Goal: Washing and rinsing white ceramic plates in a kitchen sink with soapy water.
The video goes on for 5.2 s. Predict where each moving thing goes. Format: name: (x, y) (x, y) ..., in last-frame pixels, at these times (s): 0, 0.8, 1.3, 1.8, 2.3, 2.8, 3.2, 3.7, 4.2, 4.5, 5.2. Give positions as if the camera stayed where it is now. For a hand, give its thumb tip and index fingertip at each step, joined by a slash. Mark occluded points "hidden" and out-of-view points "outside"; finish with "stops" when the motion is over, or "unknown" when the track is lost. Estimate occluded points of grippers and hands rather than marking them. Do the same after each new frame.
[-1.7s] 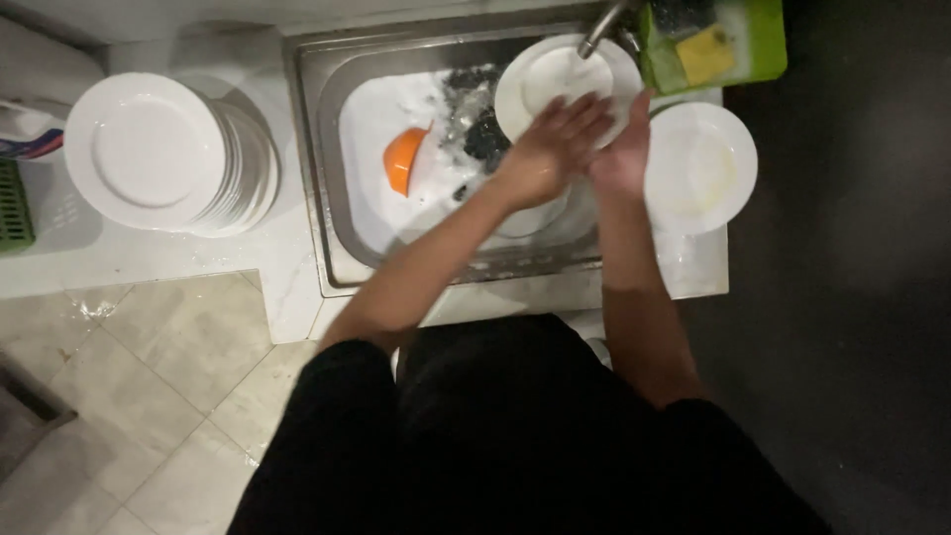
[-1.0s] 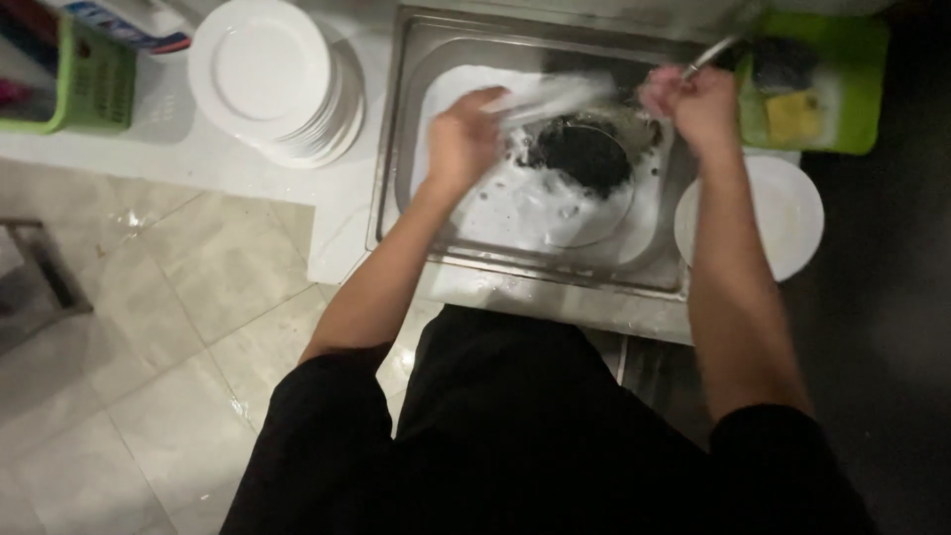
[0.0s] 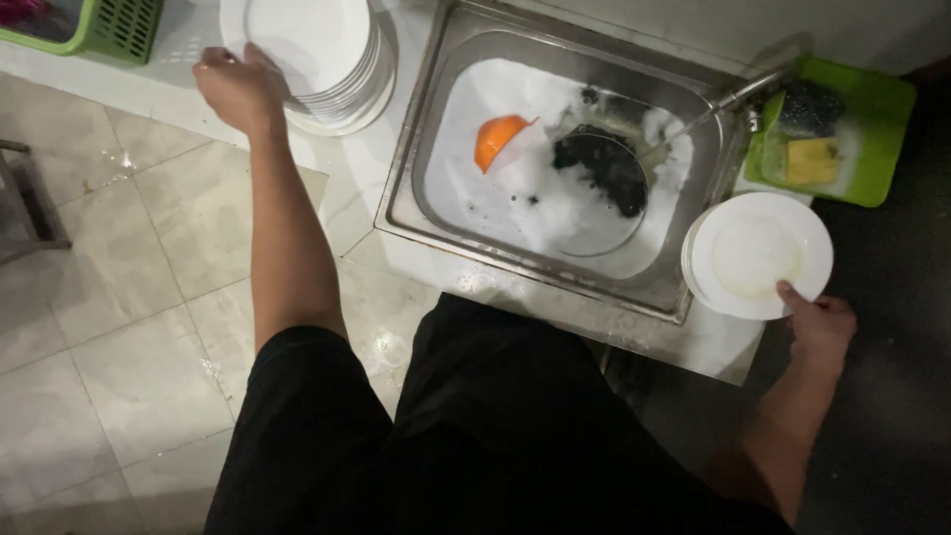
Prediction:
white ceramic plate: (294, 30) (293, 8) stops
white ceramic plate: (762, 256) (683, 133) (710, 120) (715, 121) (707, 125) (706, 122) (706, 128) (703, 134) (699, 142) (657, 143) (697, 147)
left hand: (239, 53)/(241, 65) (670, 165)/(694, 126) (688, 170)/(718, 152) (693, 141)/(715, 96) (646, 129)/(695, 105) (674, 126)/(709, 97) (684, 151)/(705, 117) (650, 128)/(674, 101) (664, 146)/(685, 134) (708, 143)/(719, 104) (734, 100)/(728, 107)
right hand: (779, 282)/(801, 300) (736, 158)/(718, 140) (790, 155)/(735, 125) (799, 148)/(746, 111) (787, 150)/(740, 109) (770, 150)/(740, 115) (783, 148)/(742, 121) (766, 154)/(727, 128) (755, 111)/(711, 115) (696, 145)/(684, 132) (755, 152)/(717, 120)

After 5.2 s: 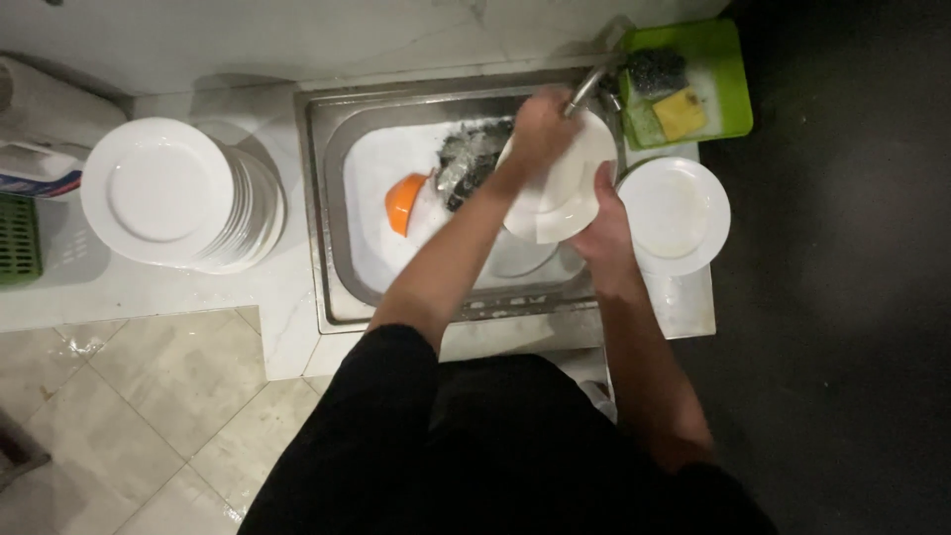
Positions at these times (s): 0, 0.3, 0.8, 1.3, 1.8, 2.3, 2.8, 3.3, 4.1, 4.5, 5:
white ceramic plate: (559, 174) (561, 169) (556, 160) (555, 170) (552, 174) (534, 159) (541, 169) (539, 162) (535, 169) (389, 172) (141, 207)
left hand: (576, 117)/(575, 123) (557, 144)/(556, 106) (539, 151)/(519, 116) (529, 147)/(519, 118) (538, 155)/(528, 134) (575, 175)/(569, 135) (586, 160)/(598, 128) (534, 131)/(536, 106) (505, 158)/(510, 151) (343, 224)/(355, 202) (156, 260)/(167, 228)
right hand: (606, 162)/(566, 143) (627, 167)/(583, 137) (622, 158)/(577, 125) (612, 159)/(573, 138) (615, 163)/(566, 136) (584, 144)/(552, 137) (569, 177)/(525, 137) (595, 147)/(550, 119) (570, 186)/(555, 180) (533, 114)/(538, 104) (663, 236)/(719, 214)

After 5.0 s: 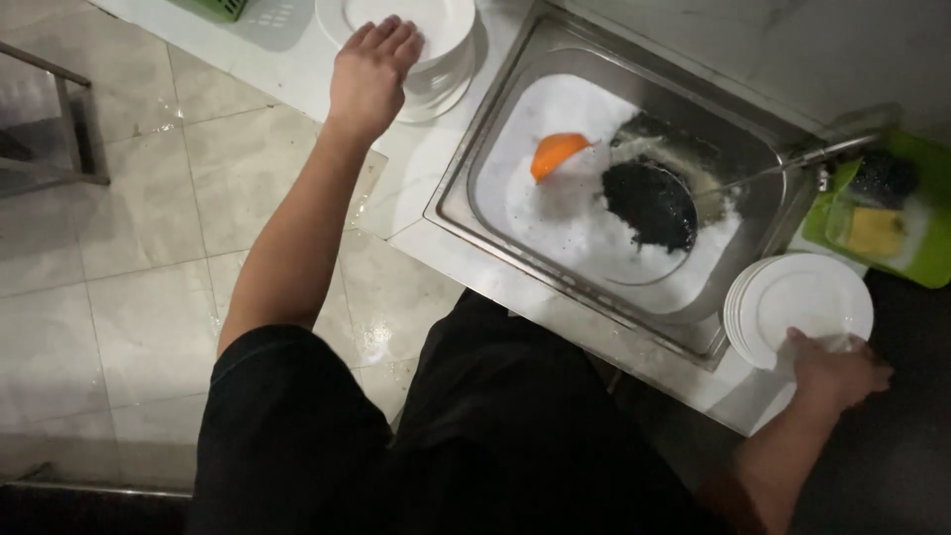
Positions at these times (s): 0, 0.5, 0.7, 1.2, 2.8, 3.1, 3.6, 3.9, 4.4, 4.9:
white ceramic plate: (395, 7) (394, 8) outside stops
white ceramic plate: (807, 312) (812, 318) (828, 304) (765, 177) (760, 151) (749, 173) (751, 196) (744, 189) (766, 188) (751, 180)
left hand: (390, 59)/(418, 37) (440, 65)/(424, 25) (609, 95)/(609, 99) (797, 224)/(796, 201) (751, 232)/(784, 220) (792, 128)/(760, 132) (803, 138)/(767, 171) (794, 130)/(758, 167) (741, 180)/(779, 143) (716, 173)/(752, 138)
right hand: (792, 331)/(859, 346) (816, 351)/(840, 367) (837, 341)/(868, 325) (800, 221)/(790, 192) (834, 221)/(770, 187) (777, 203)/(754, 185) (707, 254)/(731, 219) (710, 238)/(729, 221) (804, 243)/(785, 196) (777, 231)/(770, 195)

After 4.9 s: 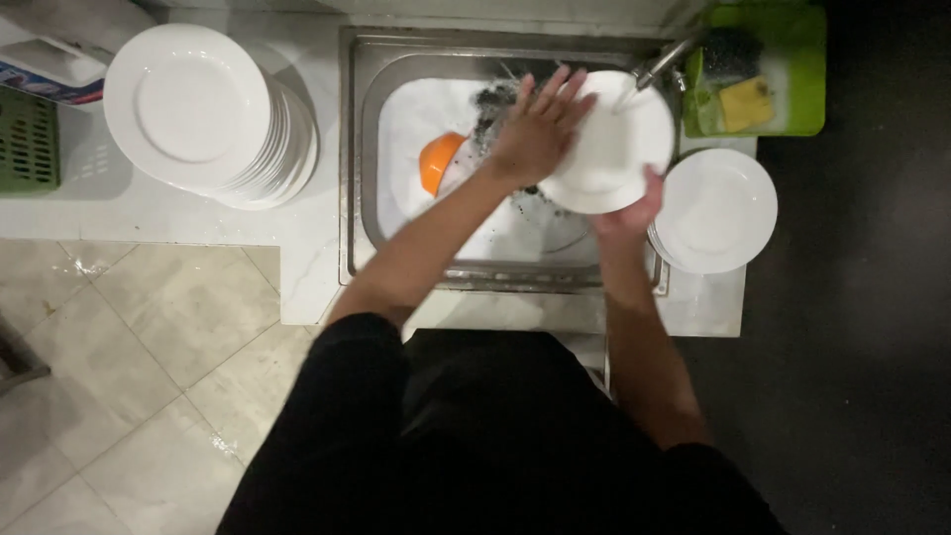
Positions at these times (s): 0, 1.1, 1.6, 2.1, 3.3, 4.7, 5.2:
white ceramic plate: (603, 141) (614, 129) (630, 140) (600, 134) (290, 126) (209, 111) (209, 111)
white ceramic plate: (715, 210) (715, 210) (715, 210) (715, 210) (719, 207) (638, 161) (642, 142)
left hand: (579, 136)/(594, 91) (581, 100)/(566, 119) (679, 146)/(685, 104) (640, 135)/(644, 106) (243, 140)/(196, 132) (624, 79)/(639, 97) (622, 171)/(633, 126)
right hand: (657, 164)/(637, 131) (665, 113)/(680, 134) (692, 140)/(653, 118) (672, 119)/(629, 108) (728, 238)/(754, 249) (684, 173)/(663, 151) (704, 166)/(676, 133)

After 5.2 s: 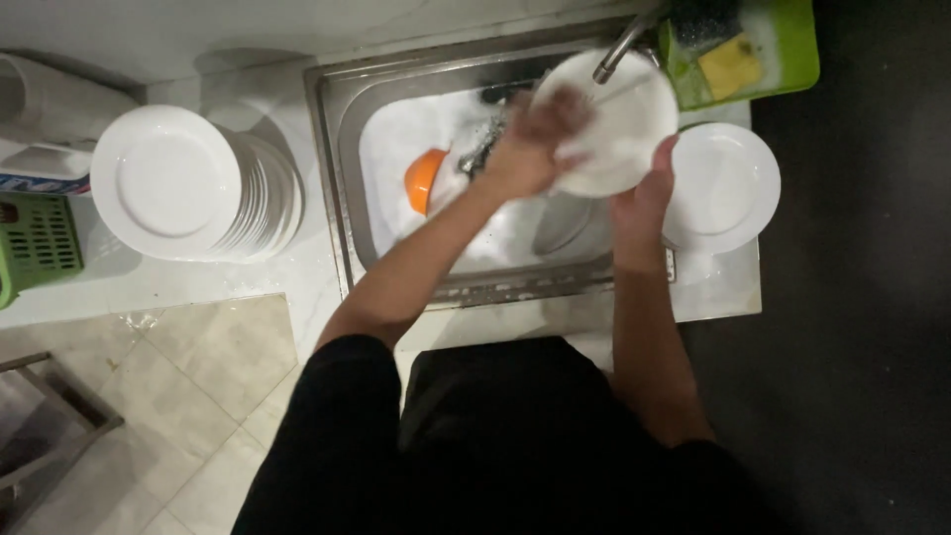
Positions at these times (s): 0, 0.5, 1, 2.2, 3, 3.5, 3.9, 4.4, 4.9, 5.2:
white ceramic plate: (605, 122) (604, 126) (610, 126) (577, 143) (546, 130) (581, 164) (597, 133) (600, 115) (582, 121) (590, 128)
left hand: (590, 155)/(594, 105) (578, 136)/(576, 81) (555, 149)/(592, 101) (577, 91)/(552, 91) (578, 144)/(588, 97) (612, 77)/(612, 84) (591, 104)/(584, 68) (577, 173)/(606, 115) (617, 169)/(634, 122) (595, 97)/(577, 62)
right hand: (676, 134)/(642, 103) (673, 128)/(634, 99) (686, 124)/(640, 99) (589, 172)/(611, 143) (606, 103)/(564, 107) (587, 196)/(620, 151) (680, 131)/(624, 97) (684, 118)/(634, 79) (661, 107)/(623, 105) (636, 145)/(614, 114)

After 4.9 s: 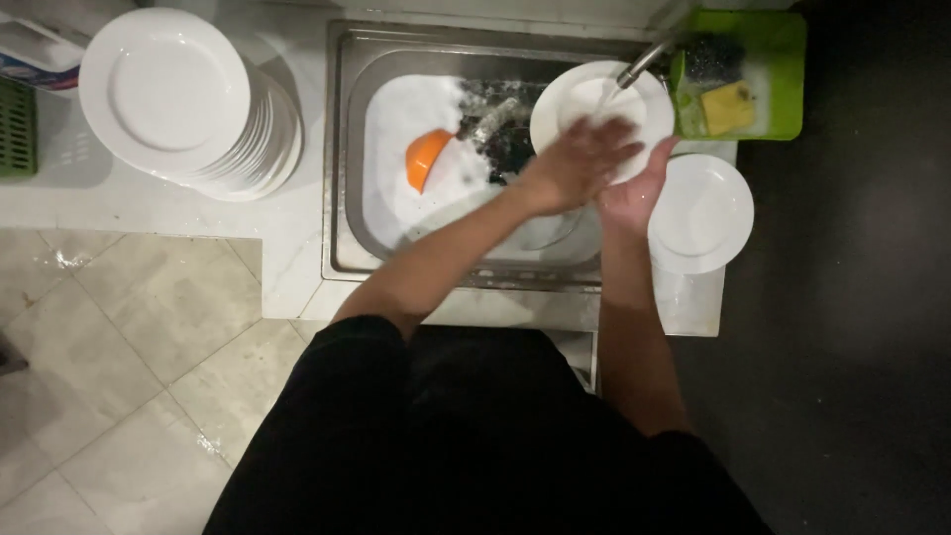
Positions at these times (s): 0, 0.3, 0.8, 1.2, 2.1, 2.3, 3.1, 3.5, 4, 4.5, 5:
white ceramic plate: (602, 126) (605, 137) (579, 160) (545, 133) (164, 110) (166, 101) (169, 88) stops
white ceramic plate: (697, 213) (697, 213) (697, 213) (697, 213) (692, 216) (709, 212) (577, 121) (593, 130) (612, 133) (612, 126) (625, 122)
left hand: (621, 180)/(643, 140) (612, 112)/(600, 78) (582, 124)/(571, 115) (512, 179)/(520, 150) (221, 147)/(206, 100) (271, 136)/(207, 92) (611, 94)/(588, 41) (593, 121)/(592, 67) (594, 143)/(611, 103) (586, 131)/(603, 110) (591, 148)/(615, 115)
right hand: (671, 131)/(637, 122) (641, 162)/(625, 132) (610, 177)/(594, 158) (602, 85)/(600, 76) (719, 232)/(736, 233) (741, 238)/(752, 230) (643, 136)/(612, 105) (656, 142)/(625, 115) (675, 146)/(638, 112) (665, 142)/(640, 118) (686, 145)/(654, 118)

